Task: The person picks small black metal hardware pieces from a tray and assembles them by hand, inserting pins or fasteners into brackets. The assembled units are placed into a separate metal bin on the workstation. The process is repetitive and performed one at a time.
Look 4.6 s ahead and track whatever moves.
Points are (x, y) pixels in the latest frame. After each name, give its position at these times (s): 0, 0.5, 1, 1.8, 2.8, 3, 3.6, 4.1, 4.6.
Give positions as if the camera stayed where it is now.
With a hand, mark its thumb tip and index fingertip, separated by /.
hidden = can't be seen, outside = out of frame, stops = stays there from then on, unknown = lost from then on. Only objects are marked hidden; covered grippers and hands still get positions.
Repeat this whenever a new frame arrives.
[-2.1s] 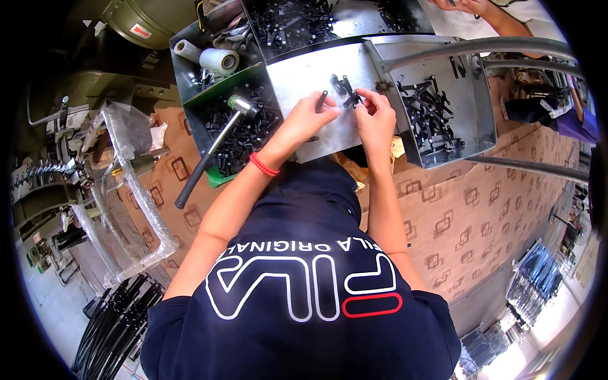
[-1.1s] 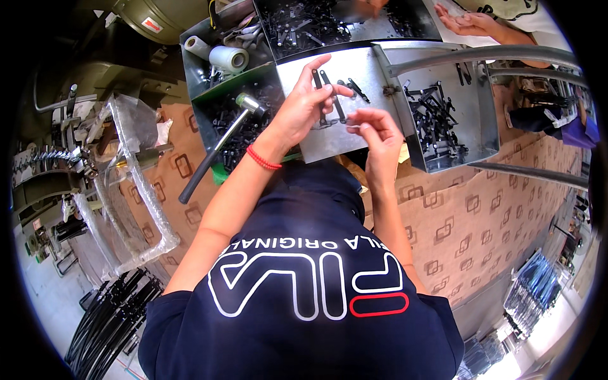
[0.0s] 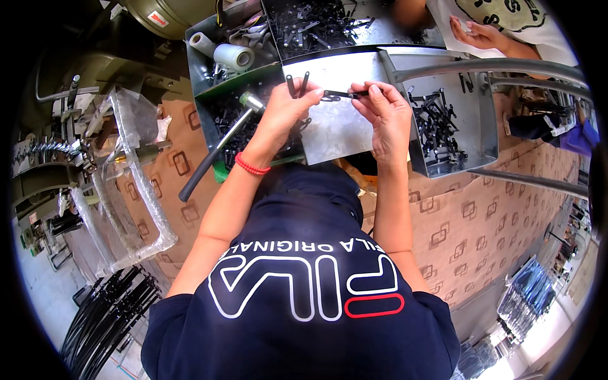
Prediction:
black metal hinged bracket: (291, 88) (291, 90) (294, 66) hidden hidden hidden hidden hidden hidden
black metal hinged bracket: (304, 85) (303, 86) (300, 70) hidden hidden hidden hidden hidden hidden
black metal hinged bracket: (340, 95) (340, 97) (298, 82) hidden hidden hidden hidden hidden hidden
black metal hinged bracket: hidden hidden hidden hidden hidden hidden hidden (362, 14) (320, 66)
left hand: (323, 93)/(319, 95) (311, 92)/(318, 97) (308, 49)/(320, 55) (320, 69)/(322, 52) (325, 85)/(336, 76) (322, 84)/(333, 78) (323, 87)/(334, 80) (319, 56)/(324, 48) (317, 50)/(323, 40)
right hand: (374, 86)/(366, 83) (366, 71)/(355, 71) (353, 73)/(345, 67) (343, 70)/(336, 62) (386, 13)/(392, 14) (346, 2)/(353, 3) (388, 20)/(393, 24) (365, 27)/(360, 15) (352, 99)/(336, 92)

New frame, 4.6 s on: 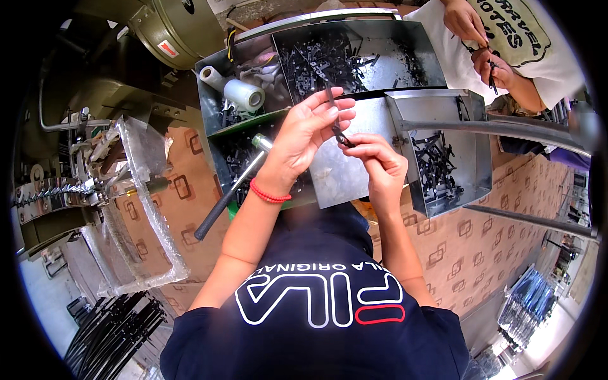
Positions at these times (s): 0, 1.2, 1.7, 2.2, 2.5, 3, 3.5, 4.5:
black metal hinged bracket: hidden hidden hidden hidden (380, 76) (336, 131) (326, 135) (322, 141)
black metal hinged bracket: hidden hidden hidden hidden (389, 85) (358, 141) (346, 152) (341, 153)
left hand: (335, 106)/(339, 92) (331, 123)/(337, 115) (331, 125)/(340, 121) (331, 121)/(340, 117) (341, 115)/(349, 107) (334, 133)/(347, 123) (324, 130)/(333, 121) (335, 148)/(336, 146)
right hand: (364, 153)/(351, 148) (384, 43)/(393, 43) (402, 54)/(408, 53) (403, 50)/(403, 54) (387, 80)/(383, 81) (355, 153)/(359, 139) (349, 175)/(350, 136) (339, 160)/(333, 149)

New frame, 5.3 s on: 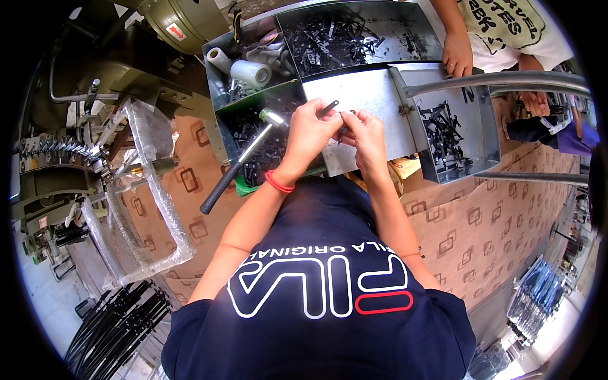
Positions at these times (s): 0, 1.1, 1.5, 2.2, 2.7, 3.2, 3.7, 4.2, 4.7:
black metal hinged bracket: (328, 108) (309, 87) (320, 100) (331, 115) (329, 114) (327, 113) (318, 107) (297, 83) (308, 109)
black metal hinged bracket: (342, 128) (355, 106) (342, 116) (347, 127) (346, 122) (343, 126) (346, 117) (330, 106) (338, 106)
left hand: (337, 115)/(333, 118) (319, 88)/(320, 94) (334, 101)/(330, 102) (348, 120)/(339, 124) (342, 117)/(336, 127) (338, 121)/(338, 125) (328, 116)/(329, 115) (306, 82)/(320, 82) (301, 86)/(325, 83)
right hand: (345, 112)/(341, 119) (381, 105)/(367, 101) (357, 112)/(349, 112) (344, 127)/(346, 110) (345, 127)/(348, 107) (344, 129)/(342, 115) (356, 115)/(357, 106) (336, 128)/(328, 115) (348, 117)/(334, 109)

